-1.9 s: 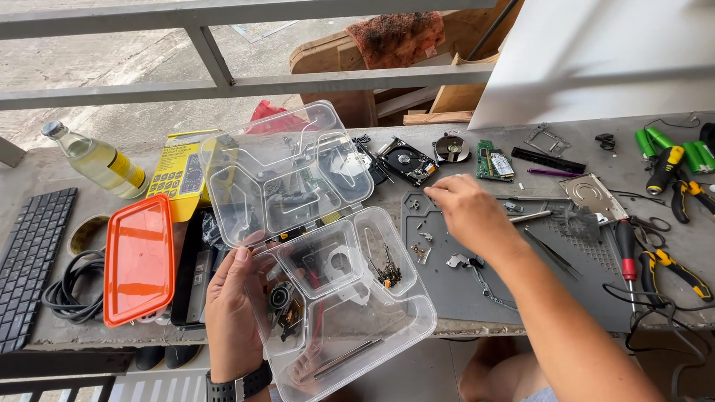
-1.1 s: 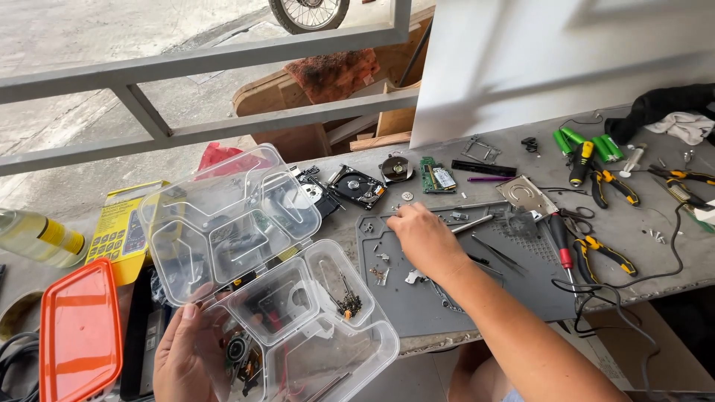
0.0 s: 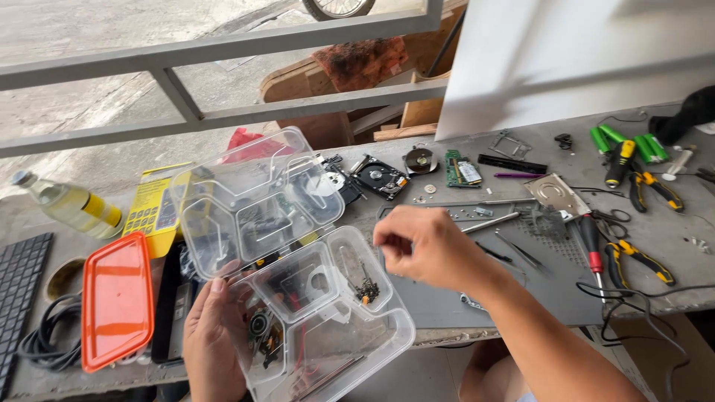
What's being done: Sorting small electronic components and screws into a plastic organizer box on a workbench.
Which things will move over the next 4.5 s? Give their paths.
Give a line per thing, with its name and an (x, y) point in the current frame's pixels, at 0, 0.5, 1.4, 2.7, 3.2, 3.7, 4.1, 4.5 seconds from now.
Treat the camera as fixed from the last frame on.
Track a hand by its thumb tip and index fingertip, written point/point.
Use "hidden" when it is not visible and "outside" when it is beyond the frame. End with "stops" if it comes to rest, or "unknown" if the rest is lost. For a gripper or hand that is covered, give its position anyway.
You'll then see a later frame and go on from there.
right hand: (392, 248)/(383, 252) (383, 246)/(378, 244) (440, 214)/(427, 212) (351, 256)/(341, 245) (450, 225)/(427, 220) (446, 234)/(434, 241) (425, 228)/(422, 229) (362, 285)/(354, 282)

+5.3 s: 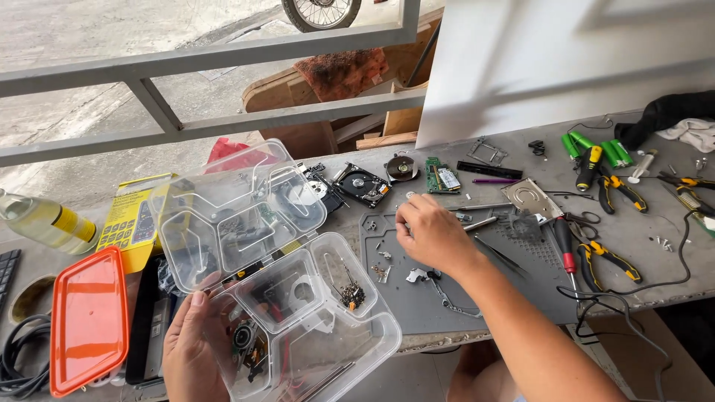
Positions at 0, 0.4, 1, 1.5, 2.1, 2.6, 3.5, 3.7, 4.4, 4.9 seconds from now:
right hand: (406, 224)/(406, 228) (367, 272)/(370, 276) (390, 229)/(378, 221) (377, 229)/(379, 225) (366, 236)/(360, 235) (382, 242)/(389, 251) (398, 242)/(398, 238) (406, 243)/(402, 239) (375, 260)/(380, 265) (440, 209)/(436, 201)

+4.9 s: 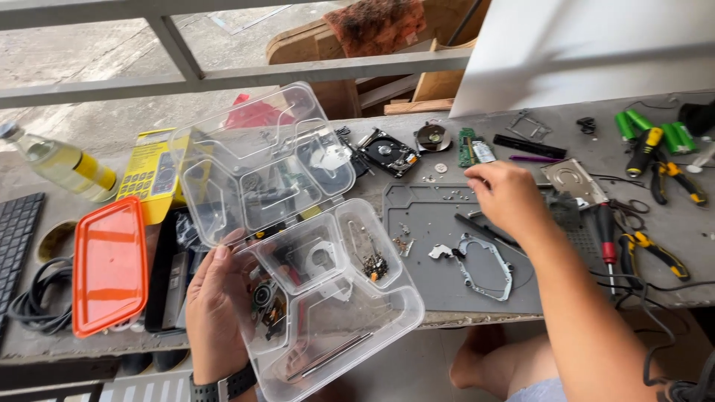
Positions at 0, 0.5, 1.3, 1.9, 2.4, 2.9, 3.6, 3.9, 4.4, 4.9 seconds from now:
right hand: (470, 183)/(467, 174) (455, 191)/(441, 189) (473, 190)/(460, 190) (486, 196)/(462, 195) (482, 192)/(464, 196) (443, 201)/(437, 188) (452, 199)/(449, 205) (452, 200)/(449, 205) (455, 202)/(448, 204) (387, 263)/(381, 263)

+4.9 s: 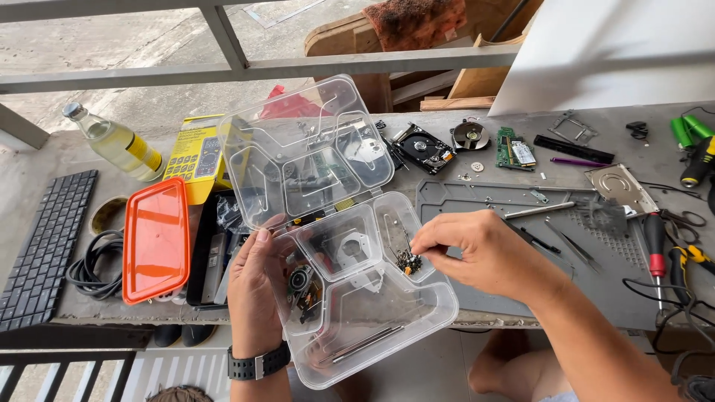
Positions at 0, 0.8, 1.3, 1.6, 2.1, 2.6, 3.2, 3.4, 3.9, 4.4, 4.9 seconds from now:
right hand: (422, 256)/(416, 256) (498, 196)/(485, 184) (492, 204)/(480, 203) (493, 204)/(483, 207) (492, 204)/(482, 204) (457, 209)/(448, 209) (417, 246)/(412, 246) (502, 178)/(491, 175) (513, 201)/(510, 204) (495, 201)/(500, 201) (503, 203)/(500, 212)

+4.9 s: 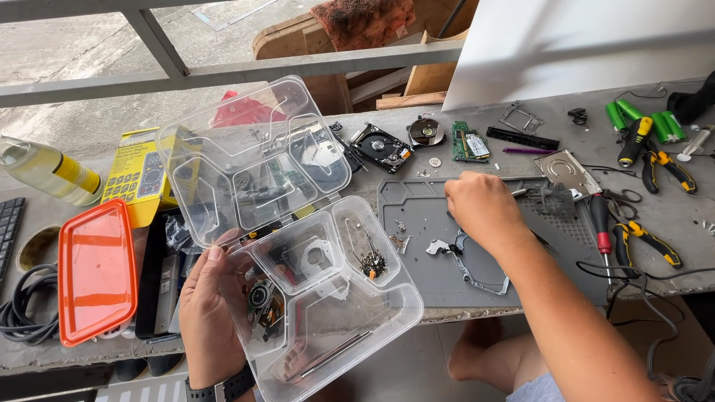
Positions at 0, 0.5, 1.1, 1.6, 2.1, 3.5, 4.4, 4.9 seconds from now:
right hand: (463, 196)/(462, 205) (461, 193)/(456, 196) (461, 197)/(467, 201) (465, 197)/(469, 200) (389, 245)/(379, 245) (455, 198)/(455, 205) (405, 233)/(398, 233) (481, 205)/(479, 209)

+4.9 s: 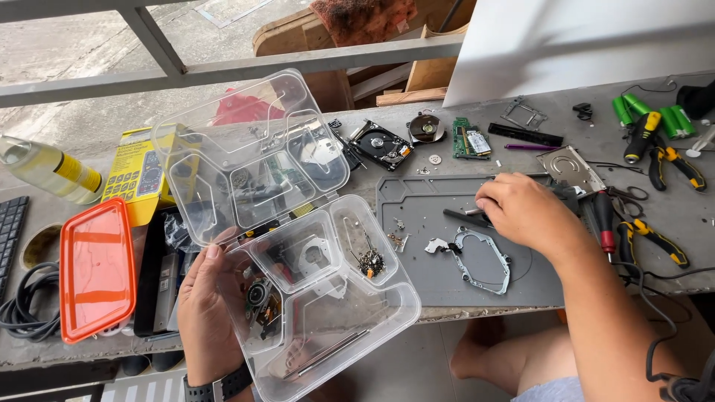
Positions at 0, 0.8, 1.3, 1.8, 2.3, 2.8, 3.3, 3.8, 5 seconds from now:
small flat silver metal piece: (490, 187) (490, 187) (490, 187) (490, 187) (492, 183) (492, 180) (439, 202) hidden (368, 249)
right hand: (482, 202)/(480, 206) (415, 223)/(418, 232) (412, 203)/(413, 200) (405, 201)/(410, 208) (455, 186)/(448, 181) (502, 177)/(499, 177) (449, 200)/(447, 201) (381, 251)/(375, 251) (387, 241)/(370, 242)

